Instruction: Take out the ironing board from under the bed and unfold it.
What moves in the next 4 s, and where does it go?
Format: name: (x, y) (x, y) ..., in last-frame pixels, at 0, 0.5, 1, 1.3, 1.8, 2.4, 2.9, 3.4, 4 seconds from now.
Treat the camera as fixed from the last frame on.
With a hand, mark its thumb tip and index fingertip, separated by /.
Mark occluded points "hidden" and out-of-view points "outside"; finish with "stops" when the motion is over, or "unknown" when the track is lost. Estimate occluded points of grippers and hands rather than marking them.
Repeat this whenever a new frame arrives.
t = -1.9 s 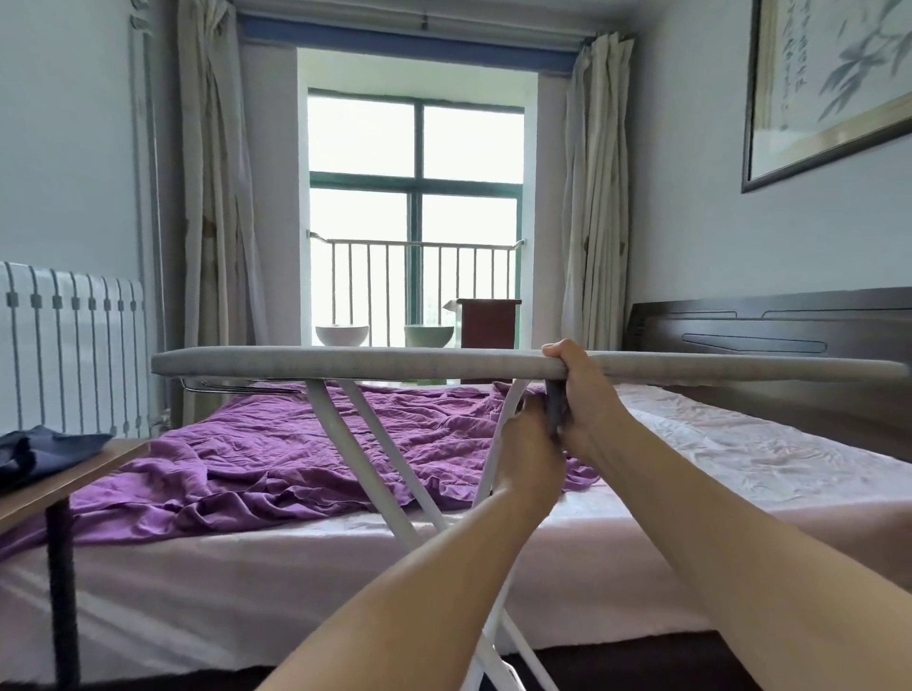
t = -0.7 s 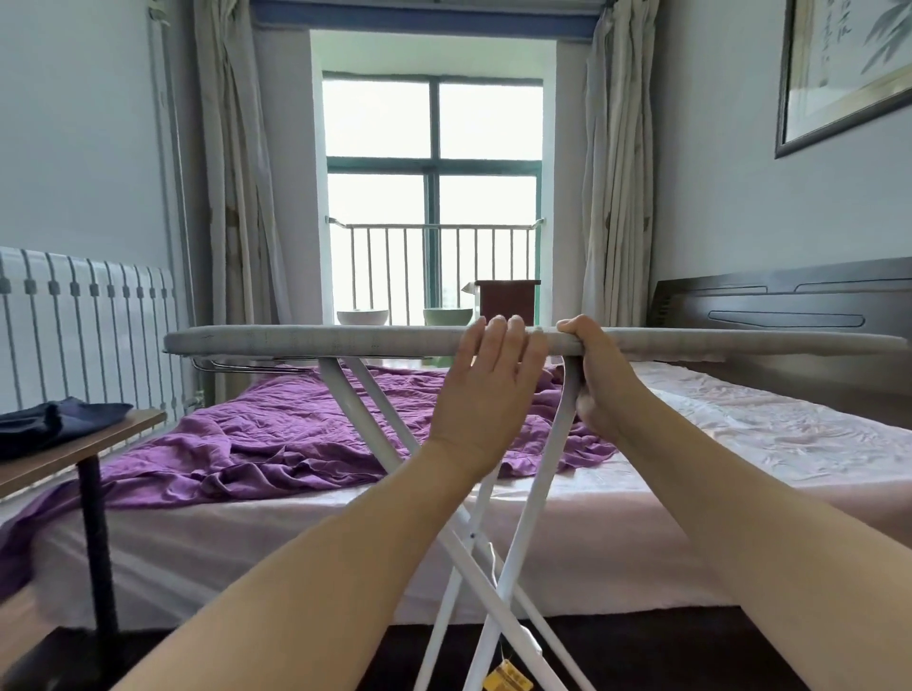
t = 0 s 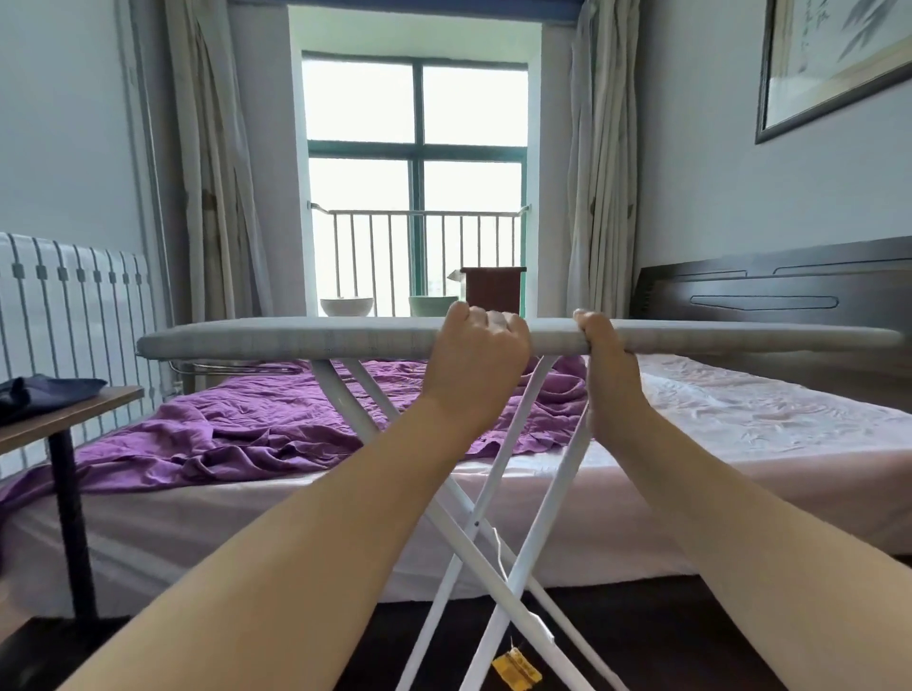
grey ironing board with white legs: (513, 338) (520, 365) (510, 369) (520, 367) (513, 369) (514, 368) (511, 367) (554, 336) (555, 262)
left hand: (487, 352)/(491, 359) (478, 404)/(487, 400) (477, 413)/(488, 389) (452, 386)/(457, 387) (436, 401)/(443, 384) (441, 400)/(441, 380) (472, 387)/(429, 362) (440, 348)/(434, 350) (427, 310)/(410, 304)
right hand: (569, 309)/(563, 329) (611, 344)/(611, 357) (553, 399)/(561, 366) (526, 395)/(548, 365) (522, 392)/(546, 367) (520, 363)/(522, 365) (512, 353)/(514, 374) (480, 348)/(476, 344) (497, 312)/(513, 311)

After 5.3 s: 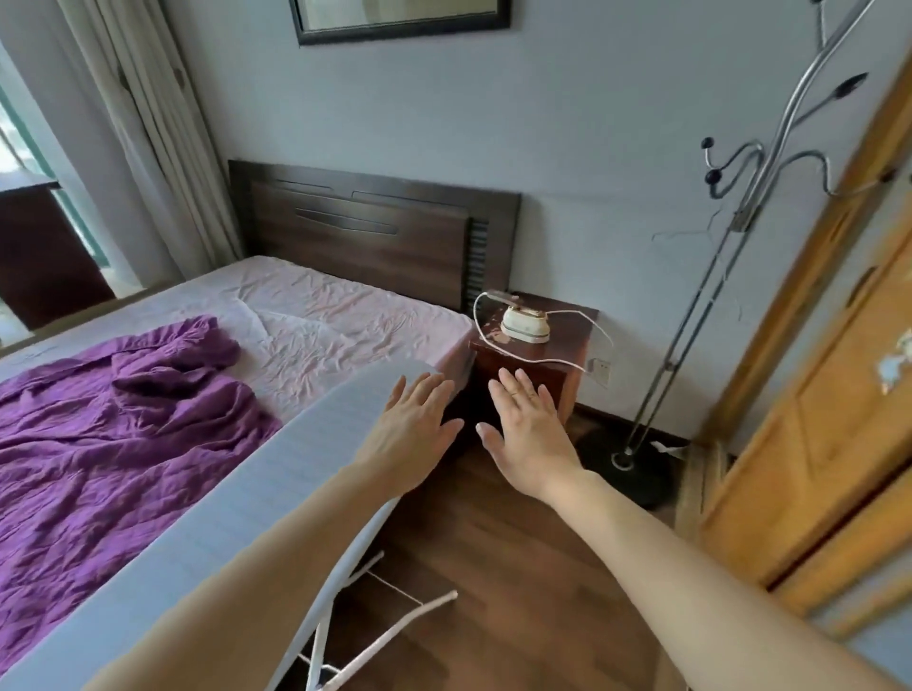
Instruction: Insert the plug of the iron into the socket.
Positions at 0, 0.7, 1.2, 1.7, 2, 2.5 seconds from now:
white plug of the iron's cord: (516, 302) (516, 302) (516, 302) (516, 302) (528, 298) (528, 324)
left hand: (463, 410)/(458, 366) (586, 300)/(592, 275) (580, 281)/(585, 264) (539, 282)/(540, 272) (536, 292)/(539, 286) (530, 308)/(534, 300)
right hand: (480, 413)/(493, 369) (610, 311)/(633, 278) (596, 276)/(609, 256) (559, 265)/(557, 261) (554, 279)/(547, 280) (538, 306)/(536, 308)

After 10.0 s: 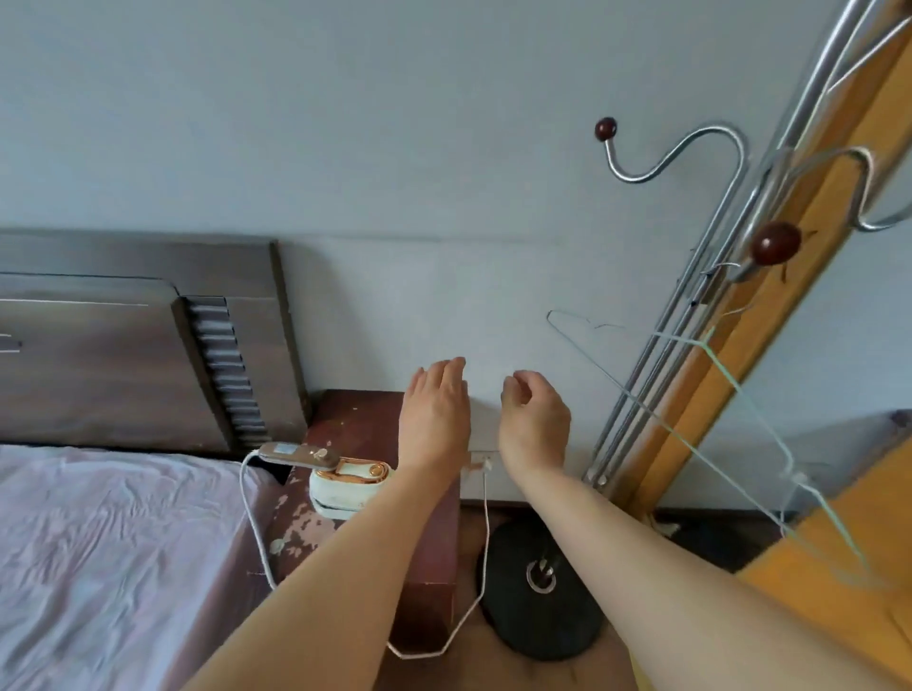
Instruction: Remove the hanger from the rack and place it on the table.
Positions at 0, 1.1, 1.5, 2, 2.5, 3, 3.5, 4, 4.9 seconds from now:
pale green wire hanger: (705, 406) (713, 357) (762, 373) (712, 356) (239, 364) hidden hidden hidden hidden
left hand: (455, 392)/(456, 370) (701, 322)/(708, 301) (682, 366)/(713, 352) (673, 261)/(657, 280) (139, 285)/(144, 304) unknown
right hand: (515, 374)/(513, 371) (774, 339)/(740, 348) (877, 330)/(827, 342) (767, 267)/(750, 310) (240, 267)/(237, 299) unknown

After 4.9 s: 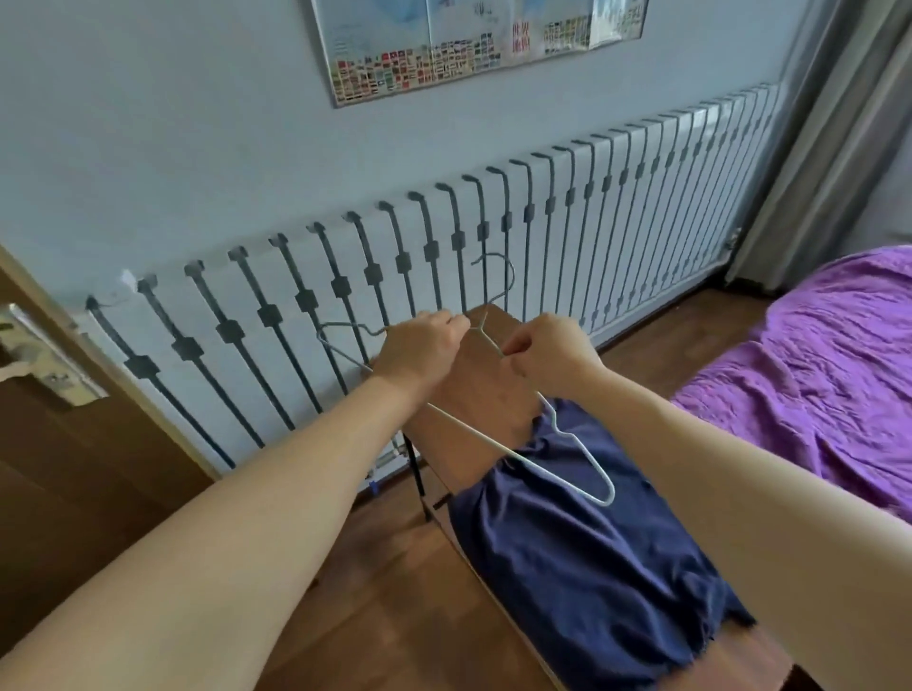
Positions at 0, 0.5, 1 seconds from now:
pale green wire hanger: (470, 385) (448, 345) (461, 370)
left hand: (444, 327)/(453, 325) (439, 307)/(452, 309) (460, 339)/(472, 344)
right hand: (516, 360)/(501, 362) (474, 337)/(469, 336) (487, 366)/(484, 365)

